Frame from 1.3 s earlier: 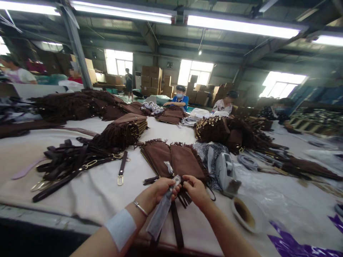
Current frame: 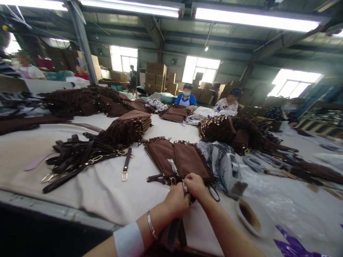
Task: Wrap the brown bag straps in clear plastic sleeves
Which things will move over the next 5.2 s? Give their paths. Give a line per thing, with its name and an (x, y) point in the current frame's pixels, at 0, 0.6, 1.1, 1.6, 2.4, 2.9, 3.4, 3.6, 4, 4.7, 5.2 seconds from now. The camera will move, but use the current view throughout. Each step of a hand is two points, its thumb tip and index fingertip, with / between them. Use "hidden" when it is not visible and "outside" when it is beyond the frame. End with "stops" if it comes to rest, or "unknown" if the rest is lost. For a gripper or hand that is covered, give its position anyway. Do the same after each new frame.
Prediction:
clear plastic strap sleeve: (175, 223) (175, 222) (174, 225) (174, 223) (176, 214) (178, 207) (178, 209) (177, 219) (175, 229) stops
piece of clear tape: hidden hidden hidden hidden hidden hidden (240, 183) (229, 191) (182, 186) (179, 192) (181, 188)
left hand: (189, 193)/(188, 190) (185, 190)/(185, 192) (185, 190)/(185, 195) (184, 189)/(183, 195) (185, 187)/(184, 194) (186, 187)/(184, 193) (186, 187)/(185, 194) (184, 190)/(185, 196) (182, 191)/(184, 200) (181, 196)/(181, 192) (181, 193)/(183, 196)
right hand: (186, 179)/(185, 181) (186, 174)/(187, 180) (184, 187)/(182, 191) (181, 189)/(180, 191) (257, 178)/(254, 180) unknown

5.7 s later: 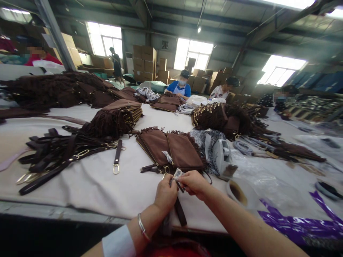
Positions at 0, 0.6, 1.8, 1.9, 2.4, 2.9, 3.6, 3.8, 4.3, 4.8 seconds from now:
clear plastic strap sleeve: (169, 214) (170, 212) (200, 220) (200, 219) (198, 219) (197, 220) (182, 184) (184, 181) (194, 226) (197, 231)
left hand: (175, 181)/(177, 182) (178, 183)/(178, 183) (189, 187)/(186, 190) (189, 190)/(188, 191) (188, 191)/(186, 194) (184, 190)/(185, 193) (185, 190)/(185, 194) (183, 185)/(184, 186) (184, 172)/(184, 178) (182, 164)/(178, 173)
right hand: (178, 180)/(181, 185) (181, 185)/(179, 186) (190, 190)/(191, 193) (190, 190)/(191, 194) (188, 189)/(190, 195) (186, 190)/(188, 194) (189, 191)/(186, 196) (188, 188)/(186, 191) (182, 191)/(184, 200) (182, 192)/(184, 199)

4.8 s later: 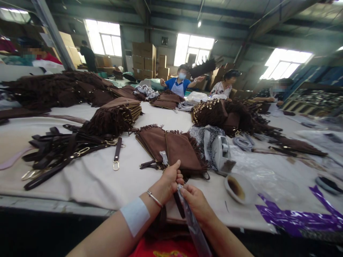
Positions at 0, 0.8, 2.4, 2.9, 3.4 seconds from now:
clear plastic strap sleeve: (193, 223) (196, 216) hidden (190, 107) hidden
brown fringed bag with strap: (183, 152) (183, 152) (190, 163) (199, 88) (169, 93)
left hand: (180, 160)/(176, 169) (183, 171)/(186, 176) (190, 167)/(188, 170) (188, 76)/(185, 78) (162, 152)/(163, 153)

